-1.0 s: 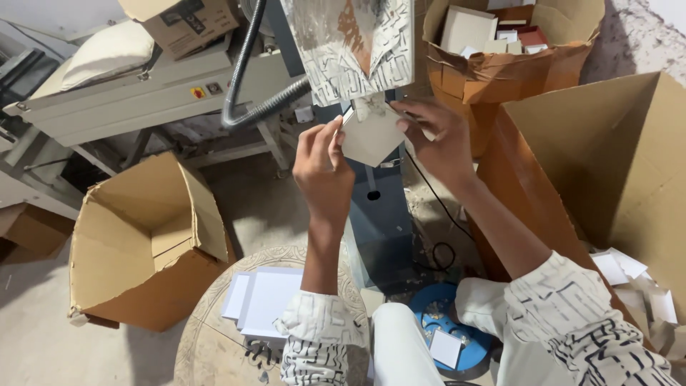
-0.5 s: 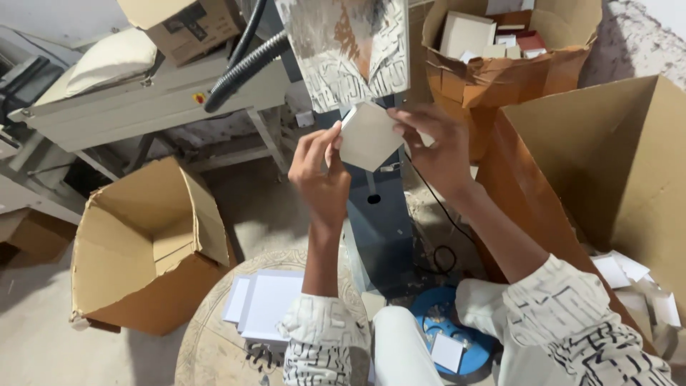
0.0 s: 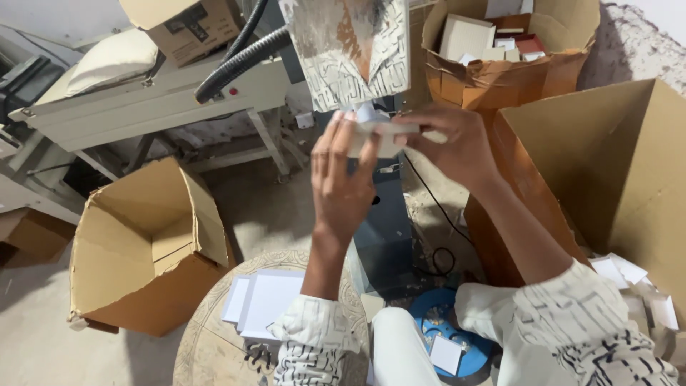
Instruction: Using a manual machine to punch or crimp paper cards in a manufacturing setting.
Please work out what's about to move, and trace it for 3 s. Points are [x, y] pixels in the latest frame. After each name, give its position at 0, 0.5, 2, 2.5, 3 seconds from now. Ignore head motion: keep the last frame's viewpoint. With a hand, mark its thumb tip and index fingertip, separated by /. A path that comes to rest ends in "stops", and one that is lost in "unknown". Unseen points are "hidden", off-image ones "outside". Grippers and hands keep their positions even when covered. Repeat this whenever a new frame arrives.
white folded paper card: [377, 134] [371, 135] [611, 237] hidden hidden
white folded paper card: [271, 303] [271, 303] [274, 306] [352, 293] [416, 152]
left hand: [348, 144]/[360, 122] [331, 146]/[335, 122] [300, 309]/[295, 312] [321, 308]/[319, 303] [372, 156]/[363, 142]
right hand: [403, 132]/[404, 113] [408, 130]/[403, 118] [635, 245]/[640, 244] [536, 253]/[536, 229] [432, 153]/[437, 126]

